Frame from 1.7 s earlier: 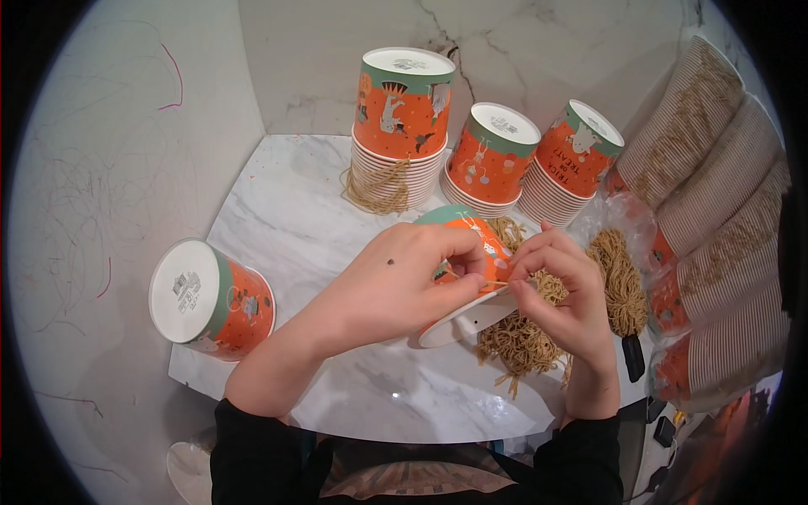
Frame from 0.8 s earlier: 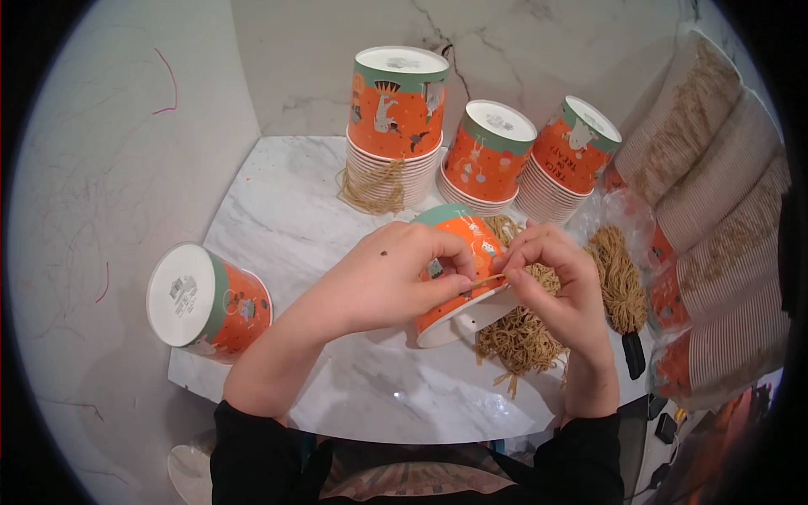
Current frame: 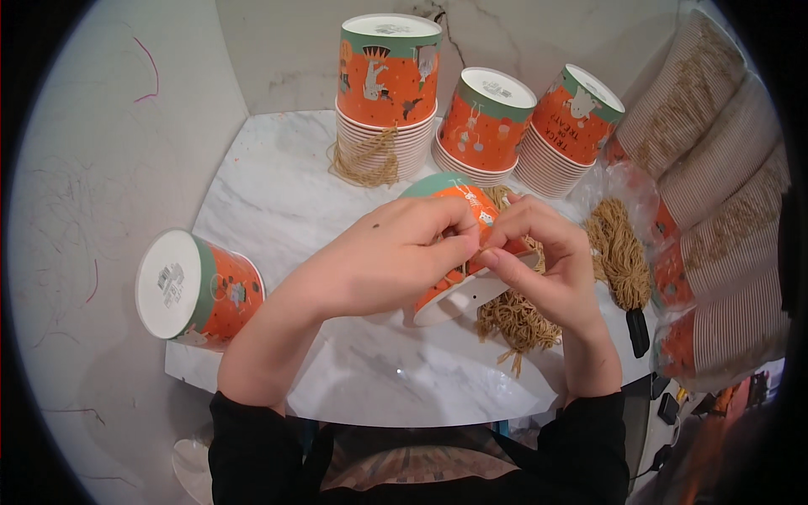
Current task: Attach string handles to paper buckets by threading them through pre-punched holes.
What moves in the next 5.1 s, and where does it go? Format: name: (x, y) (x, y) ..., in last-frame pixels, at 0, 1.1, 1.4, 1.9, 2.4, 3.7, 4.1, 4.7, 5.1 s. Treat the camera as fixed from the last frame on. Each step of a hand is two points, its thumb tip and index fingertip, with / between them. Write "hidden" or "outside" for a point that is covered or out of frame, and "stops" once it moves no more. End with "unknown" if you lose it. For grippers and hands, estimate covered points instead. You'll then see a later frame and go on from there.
orange and green paper bucket: (452, 245) (440, 248) (438, 248) (443, 252) (445, 254) (448, 249) (451, 242) (464, 240) (492, 264)
tan string handle: (480, 251) (451, 220) (456, 218) (444, 220) (456, 224) (470, 244) (422, 226) (413, 234) (390, 184)
left hand: (471, 244)/(458, 252) (424, 173)/(419, 192) (438, 161)/(451, 179) (445, 167)/(455, 185) (454, 169)/(461, 190) (459, 244)/(453, 246) (466, 250)/(457, 247) (452, 264)/(441, 245) (446, 188)/(430, 195)
right hand: (488, 263)/(495, 250) (484, 258)/(488, 257) (485, 259)/(478, 253) (484, 265)/(486, 263) (476, 267)/(484, 261) (488, 241)/(494, 235) (502, 265)/(503, 250) (471, 472)/(495, 465) (509, 481)/(540, 468)

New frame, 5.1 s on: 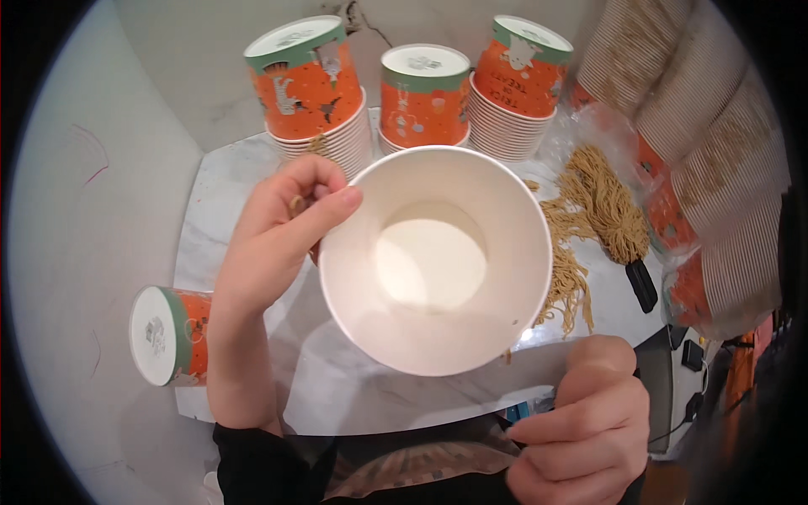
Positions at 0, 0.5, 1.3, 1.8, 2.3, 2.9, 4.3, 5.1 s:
orange and green paper bucket: (433, 256) (406, 208) (357, 188) (357, 188) (357, 188) (357, 188) (378, 186) (368, 189)
tan string handle: (298, 203) (324, 268) (397, 237) (420, 274) (427, 264) (405, 260) (442, 235) (438, 206)
left hand: (355, 190)/(345, 201) (344, 185)/(334, 195) (377, 257)/(413, 200) (405, 302)/(413, 244) (406, 288)/(413, 274) (399, 267)/(406, 255) (420, 251)/(415, 203) (429, 218)/(394, 159)
right hand: (462, 499)/(497, 485) (430, 334)/(401, 301) (398, 267)/(367, 262) (492, 187)/(454, 176) (462, 259)/(427, 232) (409, 273)/(402, 220) (481, 143)/(476, 145) (450, 203)/(449, 200)

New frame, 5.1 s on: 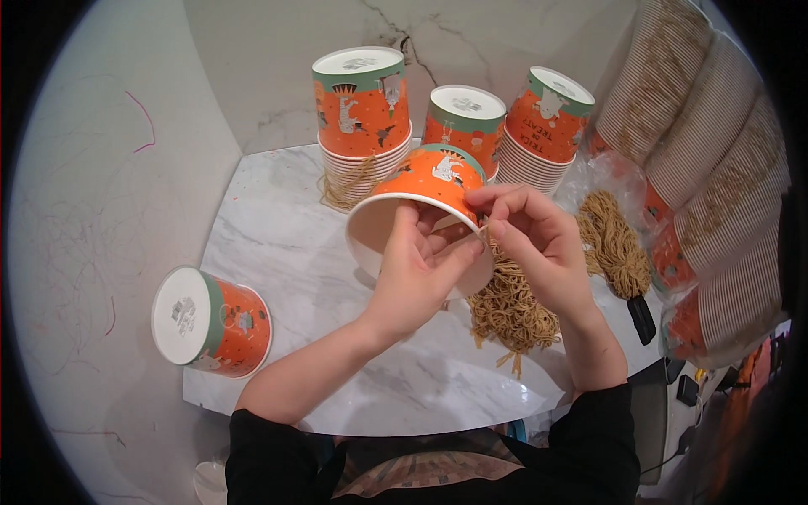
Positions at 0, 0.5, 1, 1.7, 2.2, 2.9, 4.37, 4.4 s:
orange and green paper bucket: (425, 208) (442, 177) (439, 174) (435, 221) (441, 257) (421, 291) (456, 346) (456, 346)
tan string handle: (484, 229) (488, 228) (484, 232) (480, 232) (472, 232) (489, 254) (468, 259) (468, 259)
left hand: (472, 239)/(445, 187) (477, 251)/(446, 183) (481, 258)/(450, 188) (465, 242)/(466, 214) (462, 235)/(465, 227) (452, 235)/(447, 231) (453, 281)/(450, 265) (452, 280)/(450, 264)
right hand: (493, 227)/(493, 225) (500, 230)/(505, 222) (496, 234)/(504, 226) (492, 237)/(499, 225) (490, 237)/(489, 225) (477, 261)/(474, 238) (484, 270)/(484, 259) (484, 268)/(484, 258)

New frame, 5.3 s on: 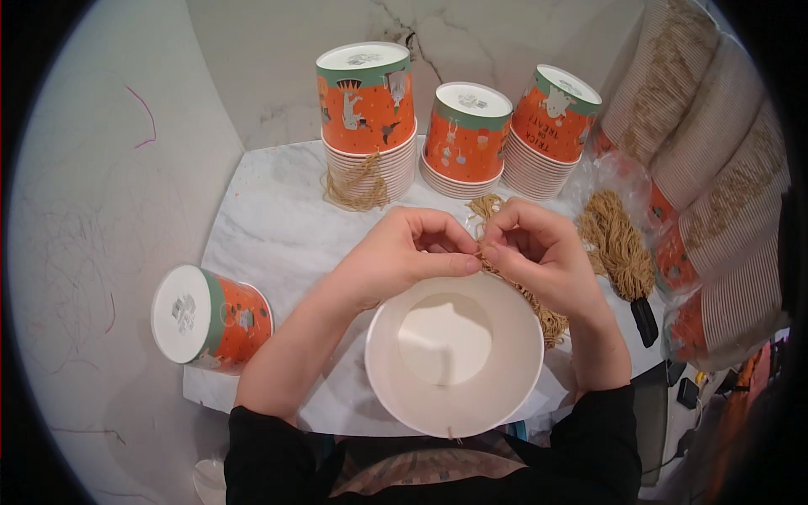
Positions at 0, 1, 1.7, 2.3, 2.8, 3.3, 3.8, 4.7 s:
orange and green paper bucket: (453, 346) (397, 281) (398, 275) stops
tan string handle: (481, 251) (474, 260) (461, 232) (461, 241) (461, 240) (467, 245) (474, 251) (467, 248)
left hand: (475, 270)/(472, 263) (462, 274)/(464, 258) (452, 245)/(445, 249) (454, 255)/(447, 256) (445, 242)/(441, 228) (454, 259)/(466, 252) (462, 263)/(462, 253) (457, 247)/(447, 246)
right hand: (486, 258)/(487, 249) (489, 261)/(491, 253) (490, 253)/(475, 232) (477, 248)/(475, 233) (468, 245)/(466, 233) (472, 256)/(470, 244) (472, 263)/(473, 252) (476, 260)/(481, 250)

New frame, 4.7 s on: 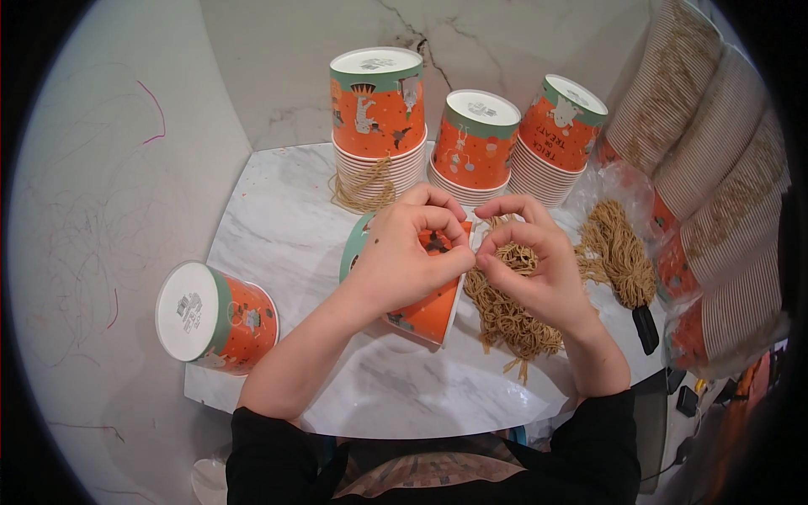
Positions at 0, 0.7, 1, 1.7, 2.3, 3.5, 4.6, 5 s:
orange and green paper bucket: (408, 278) (408, 280) (408, 281) (413, 279) (405, 280) (413, 288) stops
left hand: (466, 253)/(456, 251) (454, 272)/(459, 257) (447, 272)/(452, 263) (468, 246)/(467, 238) (466, 247)/(460, 242) (470, 244)/(460, 240) (469, 239)/(469, 238) (465, 245)/(461, 244)
right hand: (484, 266)/(489, 256) (480, 263)/(483, 257) (479, 266)/(481, 258) (485, 252)/(490, 246) (483, 253)/(490, 248) (487, 263)/(481, 242) (486, 253)/(495, 245) (483, 251)/(491, 246)

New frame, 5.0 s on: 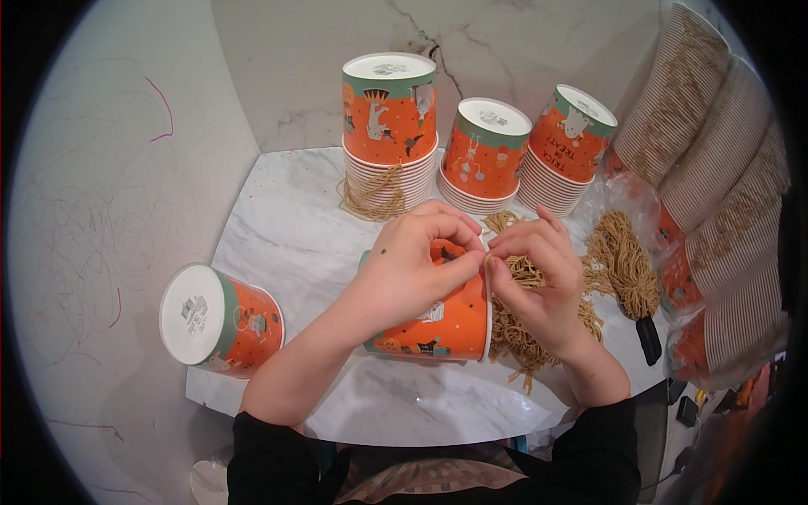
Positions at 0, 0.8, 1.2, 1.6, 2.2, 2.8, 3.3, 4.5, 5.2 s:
tan string handle: (487, 254) (492, 255) (497, 259) (494, 257) (495, 263) (496, 264) (500, 267) (496, 265) (503, 264)
left hand: (477, 256)/(473, 255) (481, 252)/(476, 250) (489, 256)/(486, 253) (487, 254)/(485, 238) (482, 261)/(474, 241) (475, 262)/(482, 254) (488, 272)/(483, 265) stops
right hand: (495, 262)/(502, 258) (499, 258)/(496, 246) (489, 270)/(499, 256) (499, 264)/(497, 240) (491, 277)/(490, 252) (509, 274)/(505, 259) (515, 270)/(509, 255) (512, 271)/(519, 254) (520, 272)/(528, 261)

